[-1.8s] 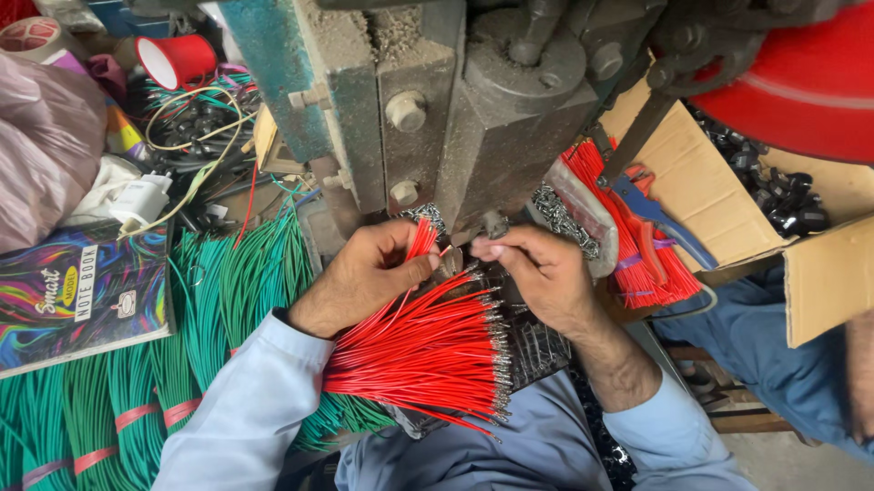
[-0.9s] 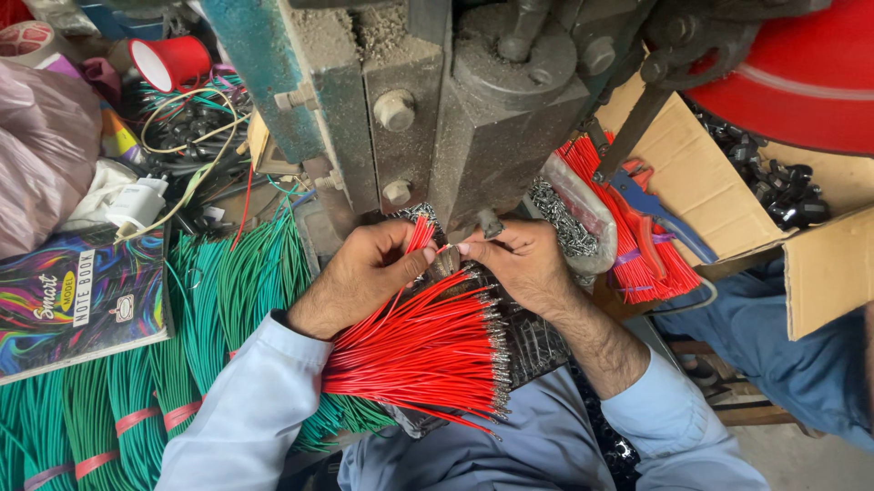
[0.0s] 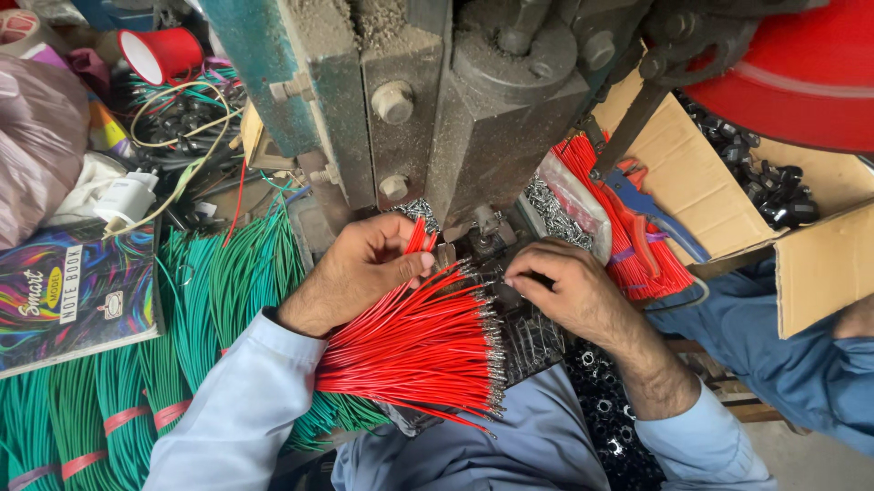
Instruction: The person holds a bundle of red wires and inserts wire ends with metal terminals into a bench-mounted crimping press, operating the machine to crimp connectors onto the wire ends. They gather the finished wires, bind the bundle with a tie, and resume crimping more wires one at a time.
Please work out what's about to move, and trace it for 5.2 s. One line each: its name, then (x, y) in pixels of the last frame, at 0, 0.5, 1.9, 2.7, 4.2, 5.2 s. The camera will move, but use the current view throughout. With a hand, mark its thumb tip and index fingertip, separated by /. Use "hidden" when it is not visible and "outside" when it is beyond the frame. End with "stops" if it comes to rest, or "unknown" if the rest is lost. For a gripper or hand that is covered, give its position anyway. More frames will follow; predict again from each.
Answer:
right hand: (516, 283)/(512, 273) (484, 242)/(481, 233) (497, 245)/(488, 240) (466, 247)/(465, 245) (464, 245)/(465, 246) (520, 265)/(512, 254)

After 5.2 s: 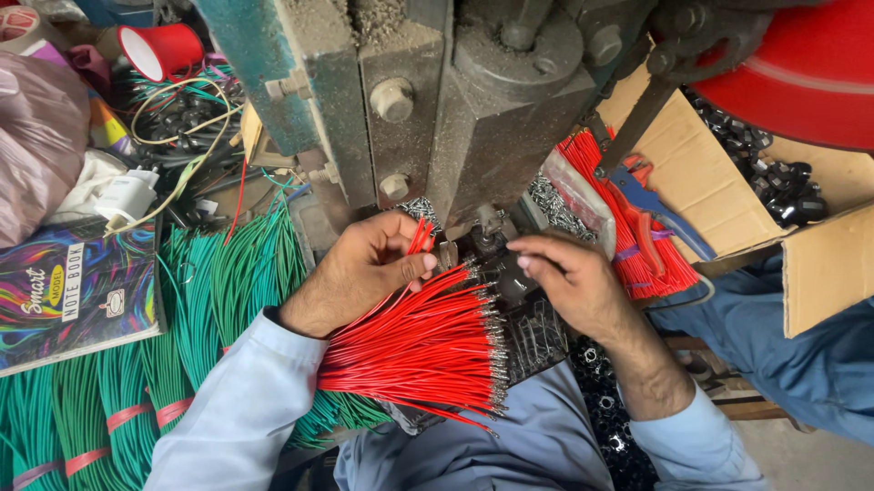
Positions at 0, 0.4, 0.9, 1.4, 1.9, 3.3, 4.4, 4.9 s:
red wire bundle with metal terminals: (414, 348) (416, 350) (414, 350) (415, 348) (415, 347) (413, 351) (412, 382) (413, 380)
left hand: (430, 260)/(430, 255) (430, 251)/(427, 256) (428, 250)/(427, 255) (427, 249)/(430, 249) (426, 251)/(431, 250) (430, 293)/(429, 277) (436, 322)/(447, 307) (430, 263)/(429, 259)
right hand: (523, 263)/(514, 252) (478, 238)/(475, 237) (465, 246)/(466, 245) (524, 288)/(524, 277) (474, 240)/(471, 239) (564, 221)/(550, 209) (522, 285)/(518, 273) (499, 244)/(489, 241)

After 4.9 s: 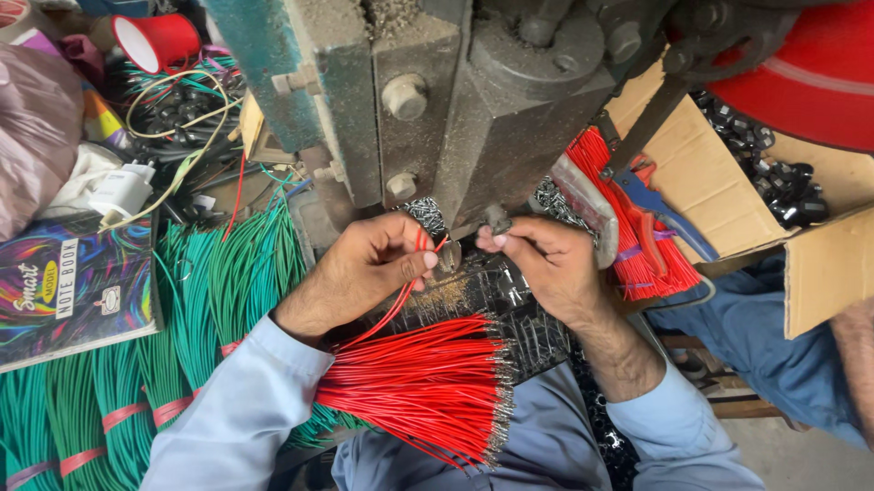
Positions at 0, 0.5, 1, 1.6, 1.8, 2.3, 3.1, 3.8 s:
left hand: (431, 261)/(431, 256) (427, 253)/(430, 256) (426, 253)/(427, 256) (431, 256)/(428, 254) (431, 253)/(430, 254) (429, 250)/(428, 252) (425, 246)/(430, 230) (433, 252)/(435, 256)
right hand: (502, 242)/(491, 239) (471, 243)/(473, 240) (474, 250)/(470, 240) (508, 241)/(501, 233) (485, 238)/(479, 231) (471, 241)/(470, 239) (516, 272)/(513, 265) (470, 241)/(471, 239)

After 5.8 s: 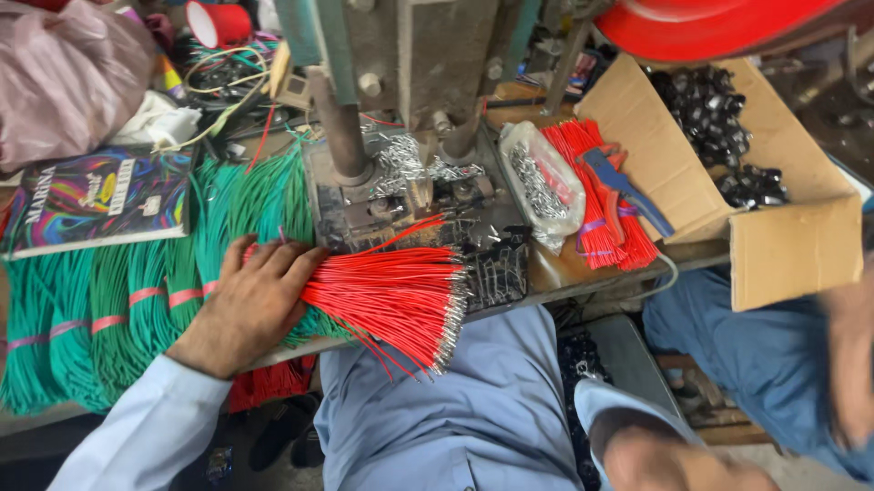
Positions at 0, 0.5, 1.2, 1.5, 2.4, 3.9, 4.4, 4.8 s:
red wire bundle with metal terminals: (371, 293) (309, 411) (213, 431) hidden hidden hidden hidden hidden
red wire bundle with purple tie: hidden outside outside outside outside hidden (528, 372) (549, 404)
left hand: (301, 297)/(323, 248) (245, 382)/(257, 364) (227, 423)/(196, 428) (258, 383)/(238, 385) outside unknown

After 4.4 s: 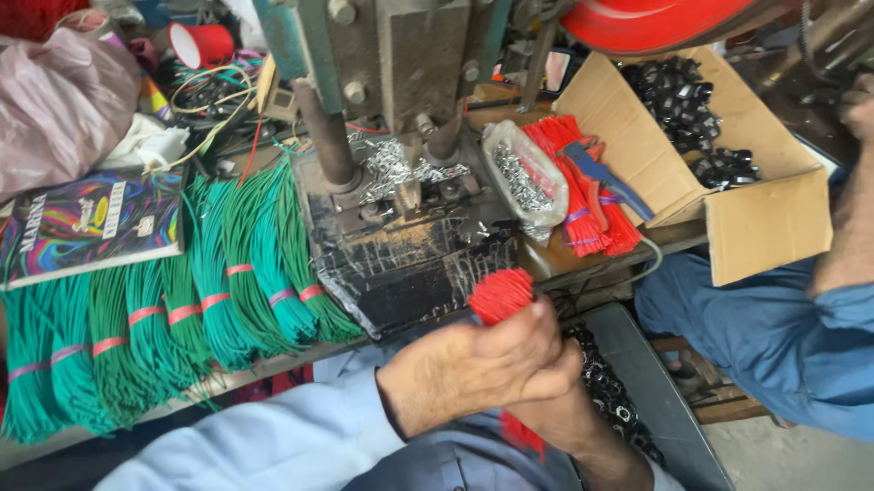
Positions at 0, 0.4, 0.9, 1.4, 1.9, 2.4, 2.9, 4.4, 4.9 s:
red wire bundle with purple tie: (511, 348) (536, 381) (563, 352) (611, 356) (602, 319) (605, 357) (571, 321) (521, 348) (532, 341)
left hand: (521, 359)/(564, 341) (543, 413)/(556, 331) (582, 346)/(579, 313) (629, 383)/(636, 369) (624, 322)/(620, 300) (626, 373)/(631, 360) (596, 315)/(585, 292) (546, 337)/(543, 282) (556, 357)/(554, 272)
right hand: (517, 393)/(506, 343) (534, 429)/(514, 382) (522, 372)/(525, 343) (564, 400)/(539, 369) (553, 361)/(553, 320) (561, 402)/(533, 377) (525, 354)/(537, 323) (511, 421)/(496, 394) (504, 398)/(497, 350)

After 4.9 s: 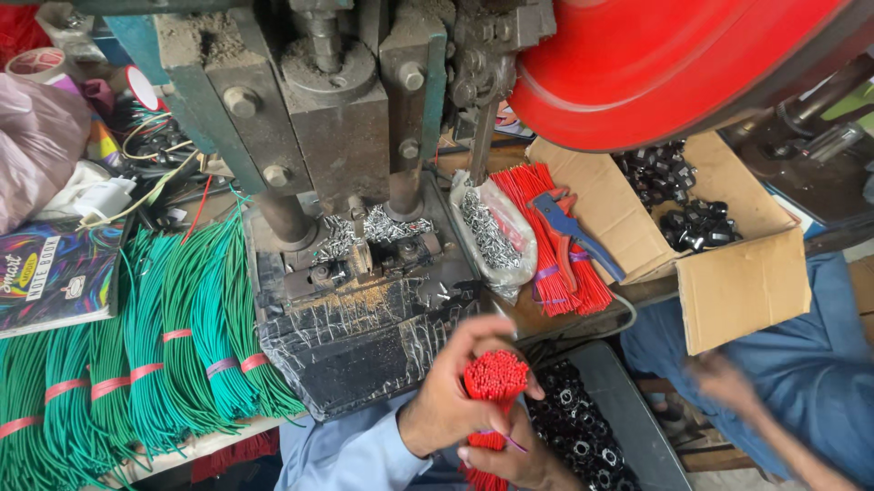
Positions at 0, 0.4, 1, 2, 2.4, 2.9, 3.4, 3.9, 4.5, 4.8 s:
red wire bundle with purple tie: (492, 406) (503, 414) (473, 415) (475, 421) (468, 417) (429, 413) (419, 393) (421, 396) (432, 397) (438, 392)
blue and red wire stripper: (571, 232) (571, 232) (571, 232) (571, 232) (571, 232) (560, 223) (574, 301) (470, 319) (464, 306) (466, 303)
left hand: (513, 431)/(515, 333) (518, 440)/(528, 389) (504, 427)/(493, 376) (494, 441)/(490, 391) (491, 444)/(485, 402) (469, 418)/(457, 392) (464, 389)/(456, 351) (467, 386)/(461, 359) (477, 401)/(476, 365) (479, 411)/(483, 366)
right hand: (471, 456)/(466, 401) (475, 444)/(481, 390) (472, 465)/(456, 395) (458, 456)/(447, 427) (475, 486)/(458, 447) (556, 248)/(574, 215) (576, 353)/(569, 283) (501, 358)/(479, 318) (497, 362)/(467, 334) (496, 360)/(467, 332)

